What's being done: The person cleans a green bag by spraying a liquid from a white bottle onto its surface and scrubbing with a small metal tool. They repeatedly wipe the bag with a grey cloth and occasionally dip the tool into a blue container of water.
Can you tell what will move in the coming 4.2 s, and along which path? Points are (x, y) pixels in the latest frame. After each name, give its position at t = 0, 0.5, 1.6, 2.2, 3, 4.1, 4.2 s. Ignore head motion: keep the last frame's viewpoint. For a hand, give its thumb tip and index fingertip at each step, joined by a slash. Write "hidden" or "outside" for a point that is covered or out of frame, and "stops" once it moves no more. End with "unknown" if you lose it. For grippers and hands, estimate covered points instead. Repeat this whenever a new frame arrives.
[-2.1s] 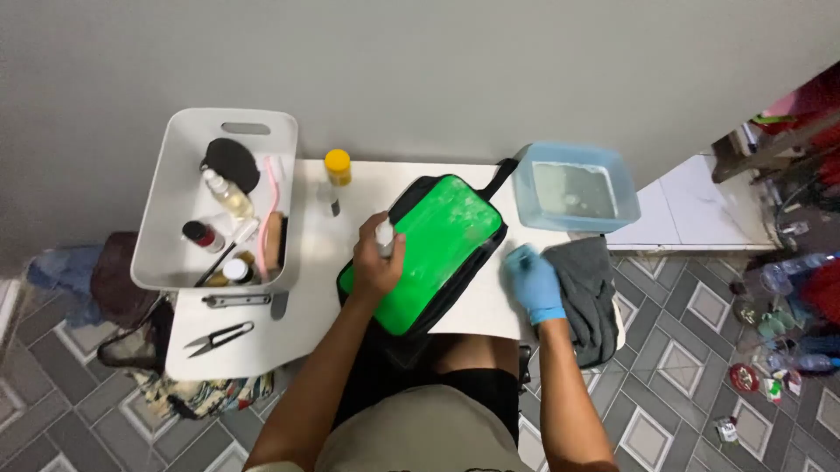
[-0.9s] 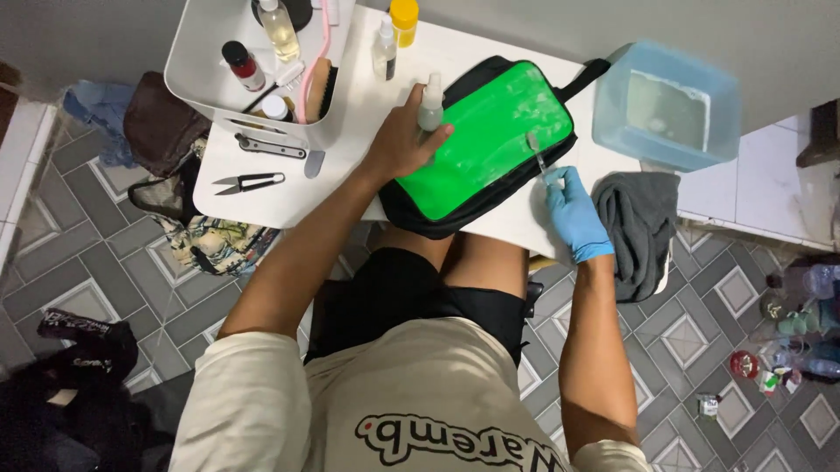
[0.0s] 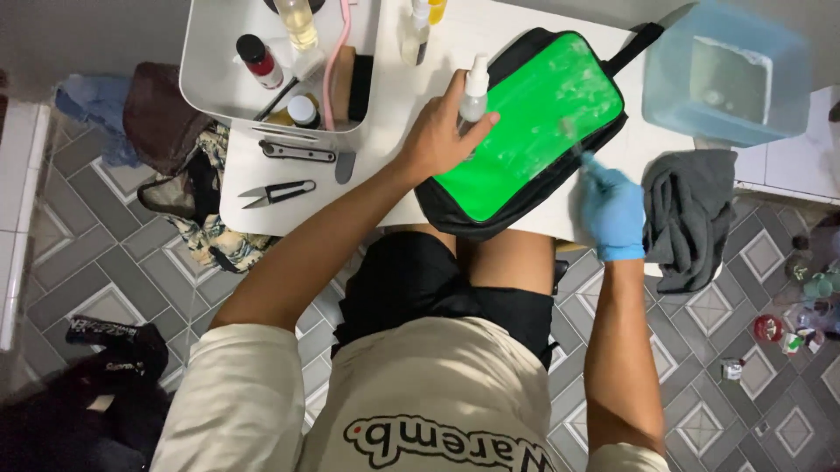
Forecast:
small white spray bottle: (474, 93) (471, 78) (472, 48) (474, 53) (464, 48) stops
clear-handled toothbrush: (579, 146) (595, 134) (544, 149) (605, 147) (550, 178) (576, 173) (592, 159)
left hand: (494, 117)/(476, 86) (492, 98)/(474, 67) (498, 57)/(480, 37) (500, 66)/(485, 39) (492, 59)/(477, 44) stops
right hand: (589, 181)/(586, 160) (607, 162)/(601, 143) (569, 180)/(564, 172) (621, 175)/(630, 160) (582, 200)/(572, 187) (590, 195)/(582, 193) (606, 181)/(599, 184)

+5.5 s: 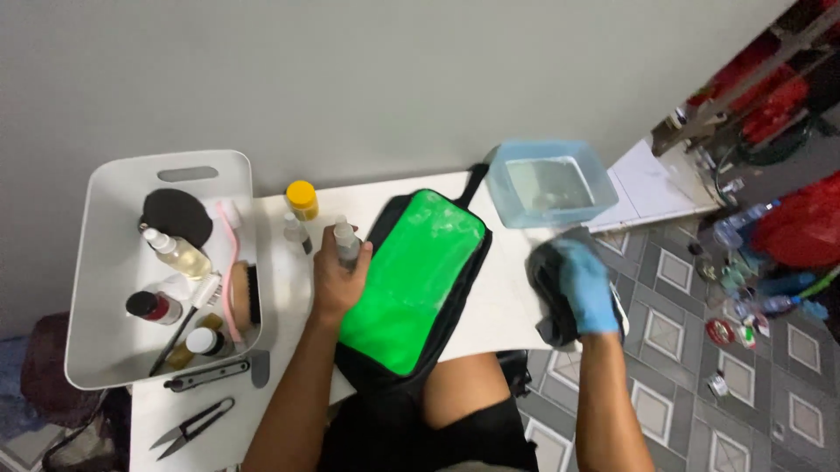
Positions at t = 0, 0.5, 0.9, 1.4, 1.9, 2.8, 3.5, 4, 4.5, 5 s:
small white spray bottle: (346, 244) (349, 243) (350, 242) (348, 241) (349, 242) (350, 245) (350, 248) (359, 251) (356, 261) (373, 277)
clear-handled toothbrush: (545, 237) (542, 219) (545, 218) (478, 254) (483, 245) (452, 281) (495, 252) (387, 248) (359, 260) (369, 264)
grey cloth: (564, 286) (564, 286) (564, 286) (564, 286) (564, 286) (564, 286) (564, 286) (564, 286) (571, 276) (448, 254)
left hand: (371, 242)/(354, 233) (376, 245)/(356, 236) (374, 244)/(356, 234) (371, 242)/(355, 232) (373, 244)/(356, 232) (375, 246)/(360, 235) (371, 246)/(360, 227) (387, 255)/(378, 230) (377, 259)/(378, 246) (385, 278)/(392, 268)
right hand: (562, 266)/(554, 251) (560, 243)/(554, 255) (557, 245)/(550, 259) (506, 279)/(497, 272) (498, 263)/(494, 253) (477, 288)/(463, 277) (518, 269)/(512, 267) (410, 261)/(395, 248) (554, 292)/(583, 270) (408, 296)/(395, 270)

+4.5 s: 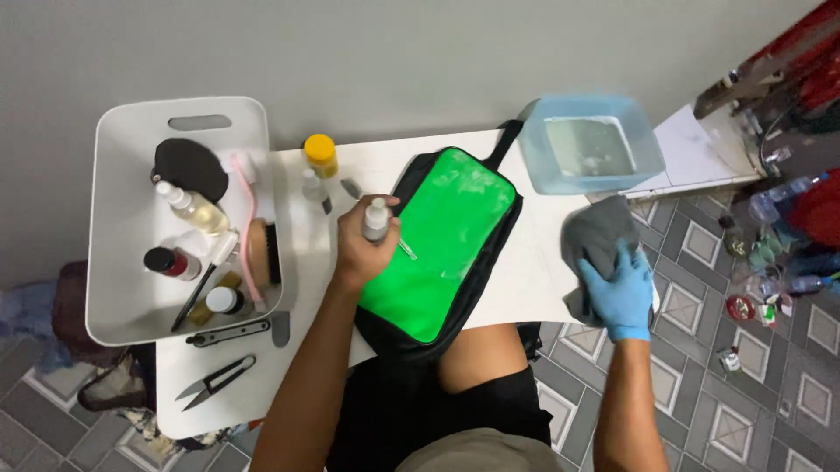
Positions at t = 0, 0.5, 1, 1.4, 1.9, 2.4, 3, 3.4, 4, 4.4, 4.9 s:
small white spray bottle: (375, 220) (393, 239) (400, 241) (411, 250) (414, 250) (417, 248) (412, 249) (414, 243) (386, 231) (389, 231) (380, 233)
clear-handled toothbrush: (378, 220) (389, 225) (396, 226) (403, 231) (405, 230) (409, 230) (404, 231) (408, 226) (387, 218) (394, 221) (614, 206)
grey cloth: (602, 252) (473, 220) (453, 174) (483, 162) (475, 168) (475, 174) (471, 188) (508, 289) (616, 291) stops
left hand: (397, 220)/(399, 206) (405, 241)/(413, 231) (409, 243)/(414, 230) (416, 249)/(417, 238) (418, 252)/(418, 239) (419, 252)/(420, 237) (415, 250)/(414, 237) (419, 246)/(417, 232) (399, 234)/(393, 222) (410, 235)/(402, 226) (414, 233)/(411, 208)
right hand: (580, 267)/(614, 246) (425, 260)/(414, 232) (414, 210)/(399, 191) (446, 145)/(449, 127) (434, 158)/(431, 142) (428, 162)/(430, 145) (439, 181)/(440, 153) (505, 284)/(477, 282) (505, 297)/(494, 243) (426, 295)/(433, 249) (606, 224)/(579, 212)

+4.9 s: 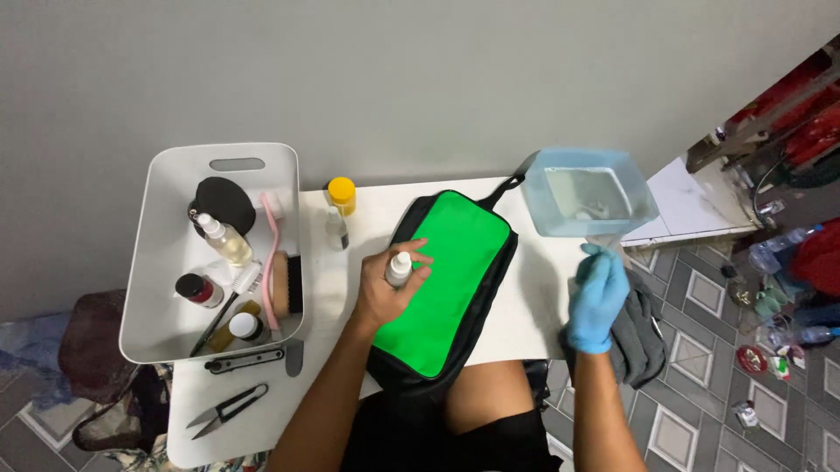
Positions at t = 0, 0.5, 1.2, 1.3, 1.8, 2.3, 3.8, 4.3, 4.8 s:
small white spray bottle: (399, 269) (407, 251) (419, 255) (424, 257) (430, 257) (433, 265) (396, 247) stops
clear-handled toothbrush: (610, 244) (514, 233) (515, 237) (514, 236) (508, 237) (504, 236) (488, 286) (502, 260) (515, 247)
left hand: (430, 268)/(427, 246) (416, 258)/(409, 222) (435, 265)/(421, 219) (436, 275)/(422, 222) (435, 270)/(436, 230) (442, 276)/(447, 236) (414, 253)/(394, 216) stops
right hand: (604, 260)/(579, 249) (528, 268)/(512, 262) (529, 276)/(515, 267) (528, 275)/(514, 265) (525, 274)/(510, 266) (522, 272)/(509, 264) (527, 295)/(515, 288) (530, 280)/(519, 274) (542, 265)/(533, 256)

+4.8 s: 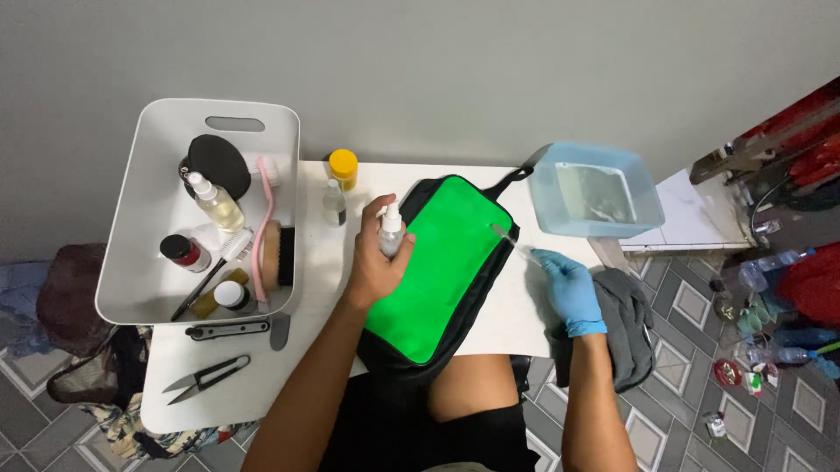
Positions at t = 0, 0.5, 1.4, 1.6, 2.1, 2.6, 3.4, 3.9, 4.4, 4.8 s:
small white spray bottle: (390, 231) (393, 232) (392, 231) (412, 233) (417, 239) (410, 251) (419, 248) (407, 250) stops
clear-handled toothbrush: (516, 243) (468, 291) (455, 285) (497, 243) (499, 245) (481, 237) (448, 264) (463, 232) (475, 210) (441, 260)
left hand: (410, 238)/(392, 198) (412, 238)/(395, 198) (413, 238)/(392, 197) (422, 245)/(417, 198) (425, 251)/(430, 210) (421, 260)/(417, 221) (432, 252)/(420, 211) (425, 255)/(411, 219) (421, 256)/(403, 219) (420, 259)/(404, 222)
right hand: (541, 263)/(533, 253) (499, 297)/(480, 285) (491, 295)/(474, 284) (515, 265)/(507, 254) (520, 270)/(514, 258) (492, 248)/(487, 245) (467, 268)/(454, 261) (475, 241)/(462, 234) (490, 223)/(484, 218) (468, 263)/(457, 257)

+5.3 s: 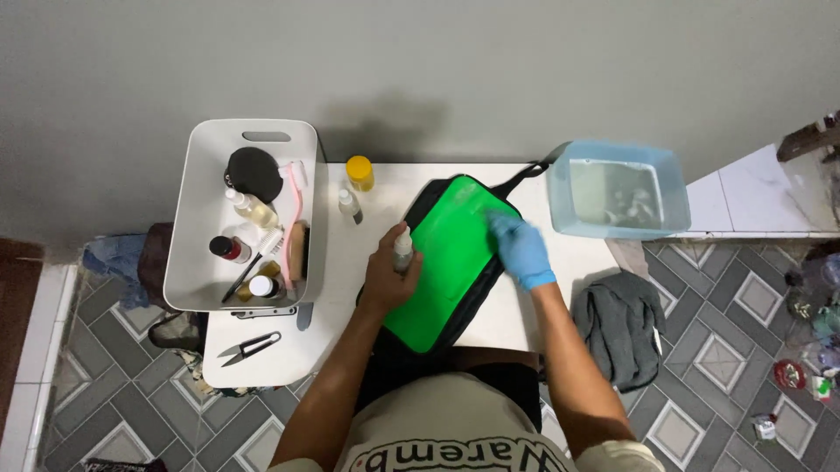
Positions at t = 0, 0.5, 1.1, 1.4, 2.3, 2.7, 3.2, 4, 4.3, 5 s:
green and black bag: (444, 265) (444, 265) (444, 265) (444, 265) (444, 265) (444, 265) (444, 265) (441, 274) (443, 281) (442, 288)
small white spray bottle: (403, 249) (401, 251) (403, 250) (402, 248) (402, 249) (407, 253) (405, 251) (388, 322) (373, 302) (401, 273)
clear-handled toothbrush: (478, 208) (483, 198) (458, 214) (457, 207) (488, 208) (499, 212) (530, 240) (527, 223) (550, 264) (540, 284)
left hand: (417, 255)/(403, 224) (417, 255)/(402, 222) (416, 254)/(403, 220) (417, 254)/(403, 221) (418, 256)/(403, 223) (422, 260)/(409, 226) (420, 258)/(409, 226) (395, 339)/(392, 303) (376, 312)/(379, 285) (415, 273)/(407, 250)
right hand: (489, 224)/(488, 226) (499, 214)/(492, 206) (481, 215)/(479, 212) (478, 219)/(470, 214) (509, 227)/(504, 220) (524, 234)/(522, 230) (552, 257)/(551, 253) (532, 244)/(545, 238) (562, 284)/(562, 278) (554, 309)/(546, 295)

